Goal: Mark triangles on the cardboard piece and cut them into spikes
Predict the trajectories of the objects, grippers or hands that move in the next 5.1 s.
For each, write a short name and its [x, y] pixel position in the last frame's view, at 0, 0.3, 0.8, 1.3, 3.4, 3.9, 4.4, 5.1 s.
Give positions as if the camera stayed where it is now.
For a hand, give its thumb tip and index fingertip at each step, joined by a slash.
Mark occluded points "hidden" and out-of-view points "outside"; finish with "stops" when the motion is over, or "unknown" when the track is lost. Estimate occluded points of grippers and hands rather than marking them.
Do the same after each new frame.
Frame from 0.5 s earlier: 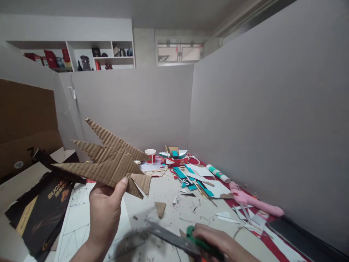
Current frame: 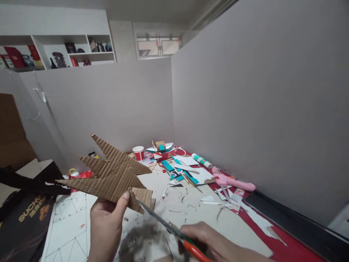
spiky brown cardboard piece: [112, 177] [115, 177] [116, 177] [116, 179] [125, 186] [124, 186] [112, 178] [161, 201]
scissors with green and orange handles: hidden [177, 230] [179, 232] [180, 231] hidden hidden hidden outside
thin cardboard offcut strip: hidden hidden hidden hidden hidden [152, 209] [139, 198] hidden
left hand: [129, 194]/[123, 191] [130, 195]/[123, 190] [131, 198]/[123, 188] [133, 197]/[127, 185] [138, 199]/[136, 190] [135, 198]/[135, 195] [122, 191]/[121, 185] [174, 222]/[173, 225]

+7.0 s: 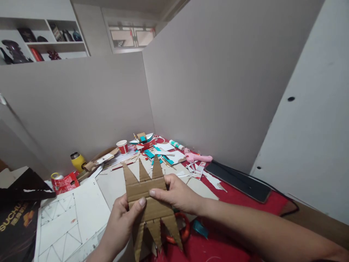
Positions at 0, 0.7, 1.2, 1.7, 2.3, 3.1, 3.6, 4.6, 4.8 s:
spiky brown cardboard piece: [149, 202] [150, 202] [150, 204] [149, 203] [147, 197] [115, 171] [126, 179] [149, 162] [143, 175]
scissors with green and orange handles: [179, 229] [179, 229] [179, 229] [179, 229] [179, 229] [152, 218] [158, 176] [162, 166] [162, 166]
left hand: [148, 198]/[151, 191] [143, 193]/[150, 198] [145, 197]/[151, 200] [147, 196]/[148, 204] [142, 190]/[147, 202] [114, 178]/[114, 180] [112, 191]/[120, 185] [120, 190]/[125, 178] [133, 208]/[142, 203]
right hand: [150, 198]/[144, 191] [148, 195]/[142, 192] [147, 196]/[143, 194] [147, 195]/[143, 194] [149, 194]/[146, 196] [175, 219]/[151, 210] [176, 179]/[158, 170] [163, 160]/[163, 164] [160, 180]/[155, 179]

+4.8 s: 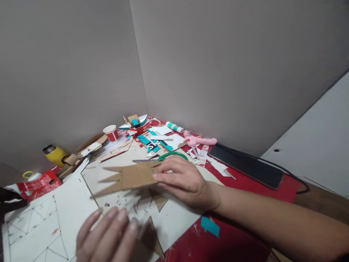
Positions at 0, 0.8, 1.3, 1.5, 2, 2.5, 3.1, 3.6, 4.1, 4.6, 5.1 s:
spiky brown cardboard piece: [136, 177] [146, 192] [146, 193] [145, 193] [145, 193] [144, 193] [145, 194] [145, 194] [160, 219] [160, 243] [160, 247]
left hand: [125, 225]/[138, 224] [142, 224]/[148, 212] [145, 221]/[150, 213] [146, 221]/[151, 213] [148, 221]/[151, 215] [139, 223]/[145, 211] [143, 220]/[149, 210] [146, 219]/[152, 210] [119, 188]/[117, 172] [150, 222]/[145, 230] [148, 221]/[147, 231]
right hand: [161, 182]/[154, 182] [163, 202]/[160, 203] [163, 203]/[164, 206] [163, 203]/[163, 206] [158, 208]/[159, 209] [158, 205]/[156, 205] [157, 206]/[159, 208] [158, 205]/[161, 209] [170, 198]/[174, 201] [165, 220]/[168, 220] [163, 220]/[167, 222]

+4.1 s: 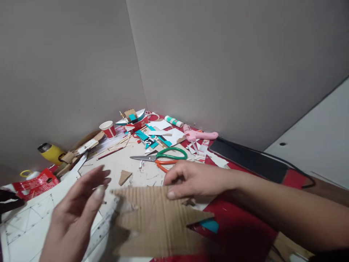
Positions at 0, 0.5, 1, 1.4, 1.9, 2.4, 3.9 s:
spiky brown cardboard piece: [155, 221] [156, 243] [156, 245] [158, 247] [157, 250] [162, 256] [152, 216]
left hand: [112, 189]/[110, 172] [146, 220]/[141, 229] [144, 219]/[143, 229] [143, 223]/[140, 234] [140, 227]/[145, 240] [141, 239]/[144, 253] [150, 203]/[145, 192]
right hand: [166, 198]/[171, 200] [161, 219]/[165, 218] [159, 218]/[163, 219] [160, 221]/[165, 220] [166, 223]/[167, 225] [172, 227]/[173, 234] [158, 198]/[162, 199]

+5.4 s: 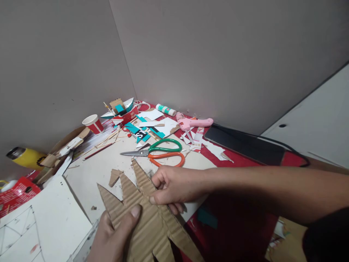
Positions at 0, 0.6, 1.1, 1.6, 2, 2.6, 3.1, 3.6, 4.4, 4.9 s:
spiky brown cardboard piece: [146, 218] [143, 213] [141, 213] [138, 207] [140, 210] [137, 205] [136, 207] [137, 206] [137, 206] [137, 191]
left hand: [138, 203]/[136, 195] [149, 204]/[142, 196] [149, 206]/[145, 206] unknown
right hand: [154, 203]/[164, 204] [153, 202]/[162, 200] [157, 207]/[167, 205] [156, 204]/[168, 201] [158, 209]/[168, 207] [160, 207]/[168, 210] [154, 209]/[164, 206] [155, 208]/[165, 206] [151, 200]/[163, 196] [146, 166]/[148, 168]

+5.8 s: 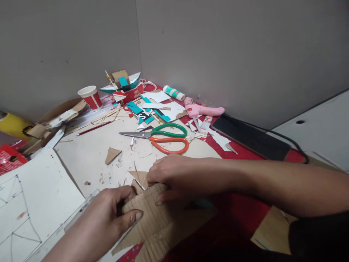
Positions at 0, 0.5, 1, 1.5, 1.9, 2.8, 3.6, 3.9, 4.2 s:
spiky brown cardboard piece: [153, 218] [157, 221] [157, 223] [160, 225] [161, 219] [165, 230] [156, 228] [155, 230] [154, 232]
left hand: [140, 212]/[137, 217] [137, 210]/[135, 215] [143, 209]/[140, 216] [145, 205]/[145, 212] [145, 207]/[141, 216] [142, 210]/[147, 215] [134, 218]/[138, 220] [132, 220]/[139, 220] [129, 222]/[136, 212]
right hand: [161, 201]/[155, 192] [161, 201]/[159, 192] [162, 206]/[158, 202] [159, 204]/[158, 200] [166, 200]/[163, 196] [156, 197]/[159, 201] [154, 203]/[149, 203] [155, 202]/[149, 202] [155, 205]/[147, 203]

